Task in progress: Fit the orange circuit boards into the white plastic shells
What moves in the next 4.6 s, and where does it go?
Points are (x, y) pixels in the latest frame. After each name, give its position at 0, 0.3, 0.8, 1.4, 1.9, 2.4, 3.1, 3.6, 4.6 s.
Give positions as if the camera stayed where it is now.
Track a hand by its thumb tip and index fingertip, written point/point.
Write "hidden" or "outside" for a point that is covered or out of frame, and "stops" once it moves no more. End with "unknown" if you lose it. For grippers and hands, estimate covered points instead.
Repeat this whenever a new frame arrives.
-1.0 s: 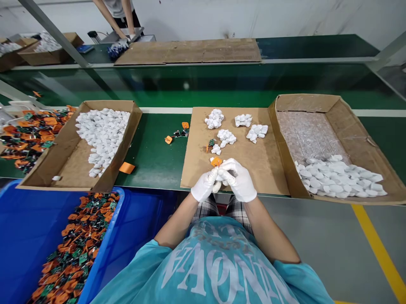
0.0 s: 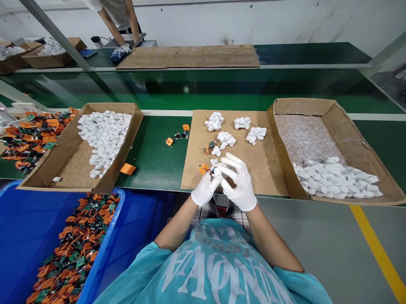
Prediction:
orange circuit board with white shell: (207, 170) (208, 169) (203, 164) (209, 85) (210, 89) (211, 98) stops
white plastic shell: hidden hidden hidden hidden hidden hidden hidden (260, 143) (252, 160)
left hand: (222, 172)/(226, 165) (222, 173)/(221, 180) (218, 172)/(219, 179) (194, 153)/(207, 150) (175, 150)/(207, 146) (213, 193)/(230, 199) (211, 162)/(214, 160) (216, 162)/(214, 161) (189, 138)/(186, 134)
right hand: (222, 177)/(217, 167) (217, 180)/(214, 169) (212, 177)/(206, 169) (206, 102)/(209, 100) (218, 107)/(219, 101) (212, 193)/(208, 185) (226, 159)/(226, 159) (254, 147)/(252, 143) (249, 161)/(250, 152)

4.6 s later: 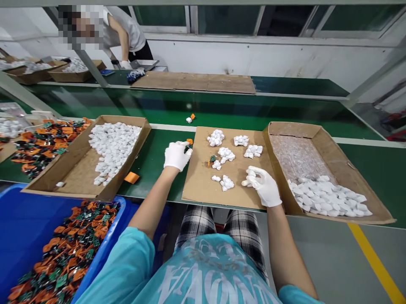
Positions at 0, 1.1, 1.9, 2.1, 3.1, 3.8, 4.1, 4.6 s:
orange circuit board: (189, 143) (215, 180) (218, 189) (220, 192) (218, 200) (212, 187) (209, 176) (217, 178)
white plastic shell: (250, 175) (223, 183) hidden hidden hidden (224, 186) (219, 186) (220, 191)
left hand: (192, 152)/(189, 148) (219, 186)/(218, 175) (215, 185)/(219, 180) (217, 186)/(222, 181) (219, 185)/(221, 190) (211, 181)/(221, 190) (215, 182)/(220, 190) (217, 181)/(219, 205)
right hand: (247, 175)/(248, 168) (226, 188)/(222, 183) (225, 187)/(222, 182) (221, 187)/(217, 184) (221, 193)/(216, 184) (222, 188)/(220, 176) (216, 193)/(217, 180) (223, 188)/(220, 185)

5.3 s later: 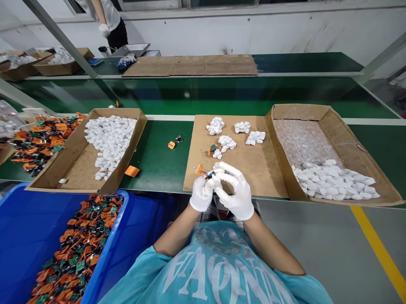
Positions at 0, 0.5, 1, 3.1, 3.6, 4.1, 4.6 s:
orange circuit board: (202, 171) (207, 173) (203, 176) (201, 175) (197, 179) (203, 176) (199, 179)
left hand: (213, 179)/(217, 182) (209, 173)/(215, 195) (208, 173)/(218, 189) (206, 175)/(217, 193) (216, 180)/(220, 176) (207, 180)/(212, 197) (225, 179)/(224, 176)
right hand: (215, 185)/(216, 175) (213, 188)/(210, 177) (212, 192)/(211, 180) (211, 191)/(209, 184) (216, 187)/(215, 177) (210, 189)/(210, 178) (218, 184)/(216, 175)

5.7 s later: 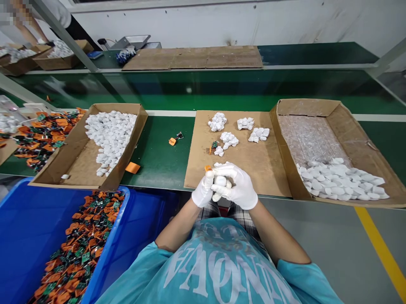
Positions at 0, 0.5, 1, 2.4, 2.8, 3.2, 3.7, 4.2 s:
orange circuit board: (208, 170) (213, 152) (238, 97) (214, 96) stops
orange circuit board: (214, 146) (214, 146) (214, 146) (214, 146) (214, 146) (213, 144) (218, 158) (220, 172)
white plastic shell: (220, 181) hidden hidden (213, 102) stops
white plastic shell: hidden hidden hidden hidden hidden (244, 159) (231, 163) (226, 166)
left hand: (211, 170)/(218, 191) (225, 167)/(221, 183) (212, 154)/(218, 160) (216, 159)/(220, 162) (208, 152)/(209, 153) (216, 146)/(212, 141) (217, 149)/(219, 151) (222, 166)/(222, 157)
right hand: (212, 184)/(213, 173) (215, 171)/(207, 163) (232, 103)/(234, 98) (242, 135)/(247, 130) unknown

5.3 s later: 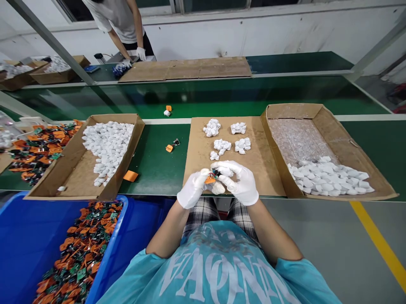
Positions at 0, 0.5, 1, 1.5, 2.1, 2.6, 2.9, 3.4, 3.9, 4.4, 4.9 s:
orange circuit board: (213, 177) (201, 168) (206, 171) (204, 173) (196, 182) (201, 175) (198, 179) (196, 182) (199, 182) (207, 173) (208, 174)
white plastic shell: (223, 171) (214, 173) (215, 182) (215, 183) (211, 182) (212, 185) (212, 188) (213, 182) (211, 175) (216, 186) (218, 187)
left hand: (209, 172)/(217, 182) (204, 168)/(213, 182) (208, 171)/(213, 193) (209, 172)/(215, 194) (219, 180)/(217, 171) (216, 181)/(213, 193) (203, 176)/(213, 194) (208, 178)/(216, 188) (212, 177)/(215, 171) (206, 173)/(218, 194) (213, 178)/(217, 200)
right hand: (218, 175)/(214, 166) (212, 179)/(210, 171) (215, 178)/(215, 174) (209, 189)/(207, 174) (212, 186)/(212, 176) (207, 191)/(205, 175) (206, 194)/(201, 180) (221, 181)/(212, 175) (215, 182)/(210, 175) (212, 191)/(210, 180) (213, 192)/(218, 186)

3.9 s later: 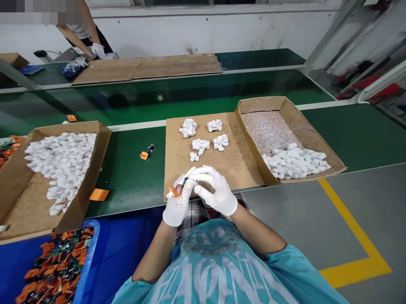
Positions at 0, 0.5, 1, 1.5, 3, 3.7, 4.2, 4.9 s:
orange circuit board: (177, 189) (186, 178) (187, 180) (185, 180) (179, 190) (185, 183) (187, 182) (187, 179)
white plastic shell: (190, 180) (197, 190) (199, 191) (194, 191) stops
left hand: (192, 181)/(195, 173) (184, 178)/(201, 197) (191, 183)/(200, 204) (184, 182)/(197, 196) (195, 187)/(202, 192) (189, 181)/(201, 200) (189, 179)/(200, 203) (189, 183)/(206, 197)
right hand: (194, 187)/(189, 180) (193, 196)/(190, 185) (194, 197)/(198, 190) (190, 199)/(185, 186) (197, 196)/(194, 184) (192, 195)/(191, 186) (200, 184)/(195, 184) (194, 194)/(188, 182)

